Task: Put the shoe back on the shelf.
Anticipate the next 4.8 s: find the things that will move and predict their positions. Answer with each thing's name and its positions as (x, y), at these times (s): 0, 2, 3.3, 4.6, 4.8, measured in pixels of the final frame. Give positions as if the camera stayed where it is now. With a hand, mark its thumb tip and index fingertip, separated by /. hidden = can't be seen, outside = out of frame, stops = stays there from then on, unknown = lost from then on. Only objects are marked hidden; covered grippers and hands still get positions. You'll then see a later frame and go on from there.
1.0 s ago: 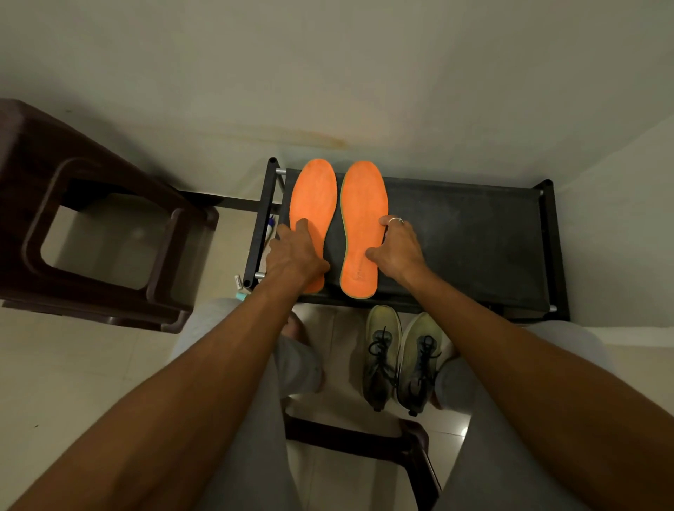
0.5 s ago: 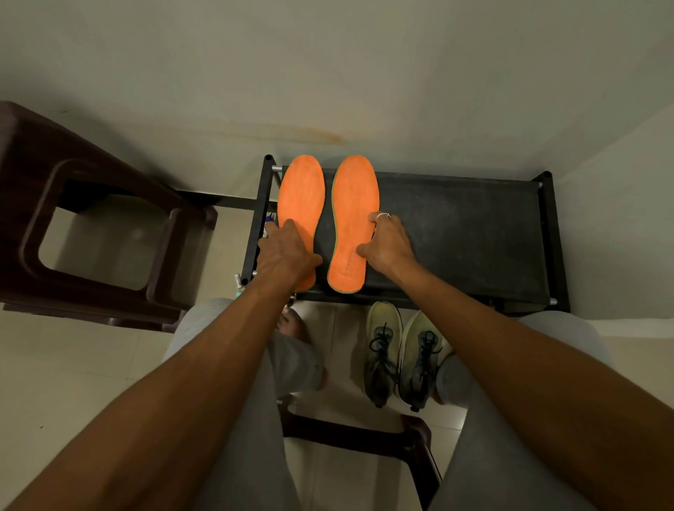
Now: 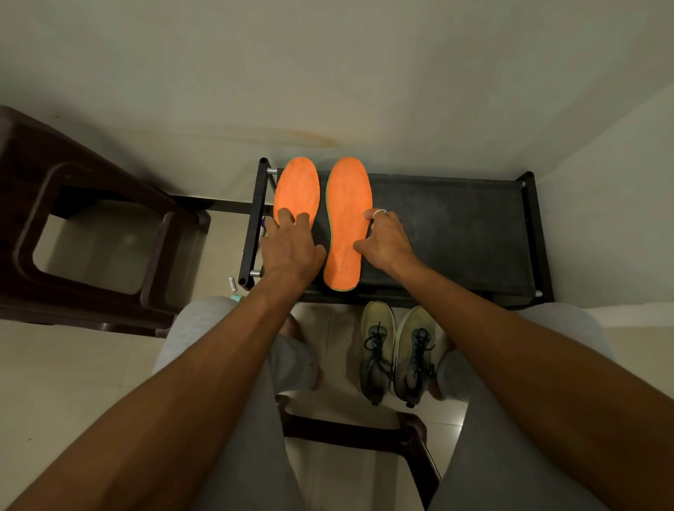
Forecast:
orange insole: (295, 211) (305, 222) stops
yellow and grey sneaker: (376, 351) (385, 343) (440, 437) (454, 237) (452, 238)
yellow and grey sneaker: (416, 354) (417, 349) (510, 420) (494, 229) (495, 230)
left hand: (323, 246)/(303, 219) (380, 356)/(377, 343) (444, 368)/(444, 364) (442, 226)/(445, 213) (442, 229)/(439, 213)
right hand: (357, 247)/(370, 214) (426, 366)/(430, 356) (532, 388)/(539, 404) (521, 231)/(518, 215) (519, 236)/(521, 218)

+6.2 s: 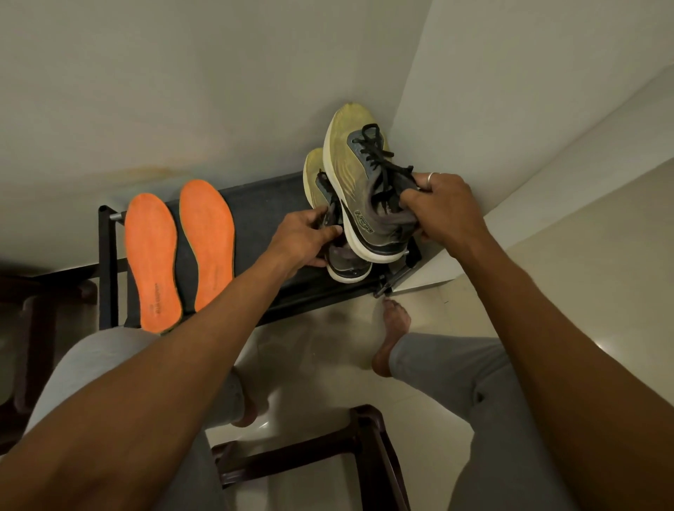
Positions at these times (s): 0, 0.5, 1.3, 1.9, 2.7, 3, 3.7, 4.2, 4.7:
yellow and grey sneaker: (331, 219) (357, 264) (323, 196) (323, 196) (337, 211) (342, 206) (345, 206) (345, 207) (339, 208)
yellow and grey sneaker: (364, 182) (337, 178) (278, 219) (283, 222) (288, 221) (298, 222) (300, 220) (301, 221) (289, 205)
left hand: (341, 229)/(333, 207) (317, 212)/(325, 209) (271, 211)/(273, 228) (285, 240)/(278, 228) (287, 246)/(275, 213) (299, 247)/(284, 212) (306, 240)/(280, 213) (302, 238)/(283, 216) (273, 243)/(245, 218)
right hand: (406, 197)/(397, 202) (375, 186)/(367, 191) (300, 223)/(298, 225) (309, 205)/(316, 182) (365, 227)/(368, 214) (370, 223)/(374, 211) (369, 224)/(374, 209) (366, 226)/(374, 213) (347, 210)/(356, 191)

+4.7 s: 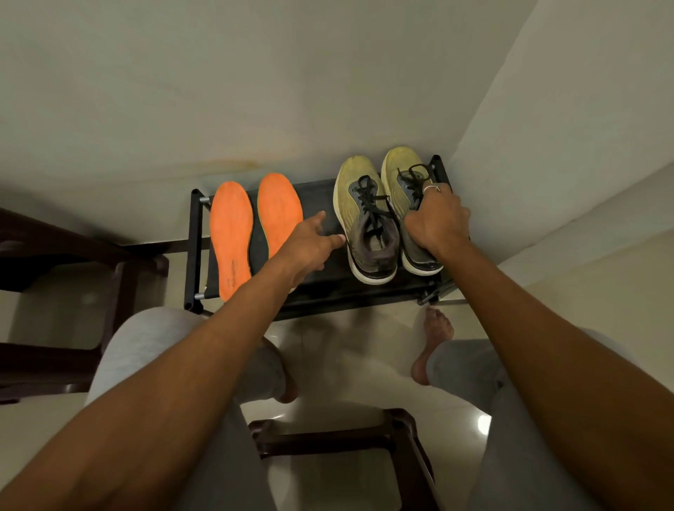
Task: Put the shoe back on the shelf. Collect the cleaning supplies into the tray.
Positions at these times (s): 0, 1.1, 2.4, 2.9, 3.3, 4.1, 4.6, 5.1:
blue plastic tray: hidden outside outside outside outside (82, 330) (147, 375) (218, 390)
left hand: (344, 236)/(318, 211) (55, 264)/(54, 241) outside outside outside (53, 361)/(62, 363) (116, 404)/(113, 403) (195, 423)/(195, 425)
right hand: (415, 213)/(424, 195) (181, 260)/(171, 230) outside outside (36, 214)/(47, 170) (150, 275)/(153, 254) (191, 342)/(187, 319) (239, 368)/(245, 359)

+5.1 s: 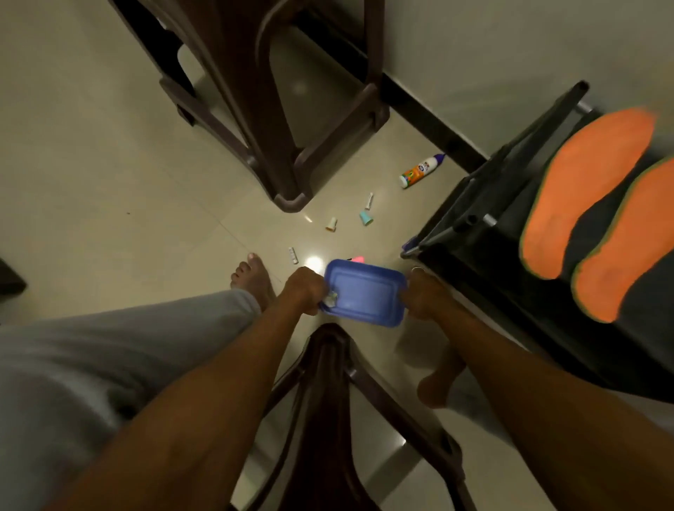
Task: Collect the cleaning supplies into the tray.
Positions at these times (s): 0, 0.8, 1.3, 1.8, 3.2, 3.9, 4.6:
pink highlighter: (357, 259) (357, 259) (357, 259) (347, 262) (341, 296) (341, 286) (344, 278)
left hand: (324, 297)/(322, 298) (332, 299)/(324, 299) (323, 280)/(316, 284) (314, 265)/(313, 268) (326, 291)/(321, 288) stops
right hand: (396, 293)/(402, 288) (380, 300)/(390, 283) (376, 281)/(384, 267) (359, 262)/(354, 251) (353, 298)/(353, 294) (361, 299)/(353, 283) (356, 298)/(349, 285)

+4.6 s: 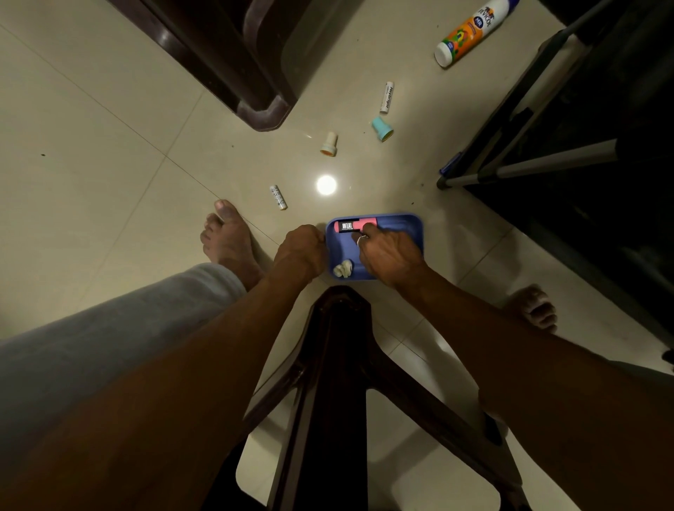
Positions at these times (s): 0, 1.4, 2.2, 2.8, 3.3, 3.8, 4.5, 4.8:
small white battery: (386, 97) hidden (378, 143) (358, 243) (344, 237) stops
left hand: (328, 247)/(320, 245) (302, 184)/(294, 188) (312, 207)/(307, 210) (322, 244)/(314, 243) (323, 244)/(317, 245) (324, 243)/(318, 244) (277, 200)/(258, 203) (283, 215)/(252, 216)
right hand: (372, 253)/(362, 234) (372, 107)/(383, 95) (375, 154)/(374, 146) (356, 243)/(357, 243) (351, 237)/(356, 239) (350, 238)/(353, 238) (327, 219)/(337, 222) (330, 217)/(338, 219)

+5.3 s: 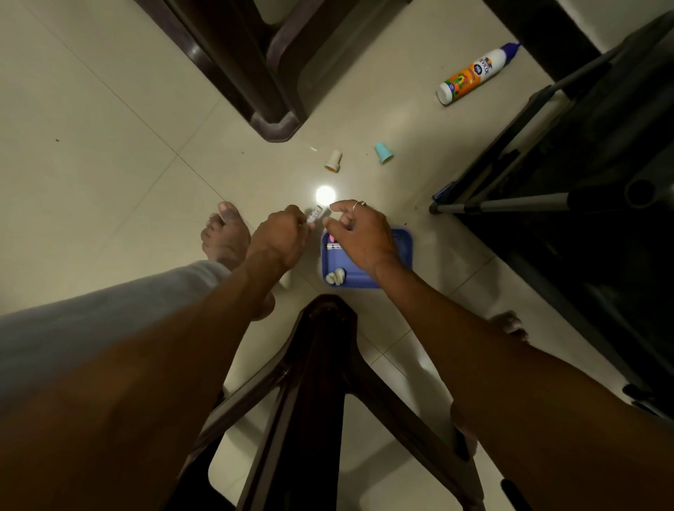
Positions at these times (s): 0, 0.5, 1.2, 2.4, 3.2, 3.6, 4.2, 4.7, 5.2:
small white battery: (315, 215) (342, 251) (339, 254) (338, 251) (340, 249) (348, 254) hidden hidden hidden
left hand: (311, 221)/(301, 224) (330, 252)/(329, 244) (325, 258)/(314, 245) (326, 258)/(318, 243) (332, 242)/(308, 229) (381, 196)/(375, 189) (435, 193)/(426, 185) (430, 193)/(426, 184) (428, 192)/(418, 187)
right hand: (327, 219)/(332, 209) (349, 249)/(351, 246) (351, 252)/(350, 255) (346, 252)/(355, 249) (347, 247)/(352, 249) (371, 230)/(379, 238) (403, 219)/(405, 236) (400, 222)/(407, 234) (398, 223)/(403, 235)

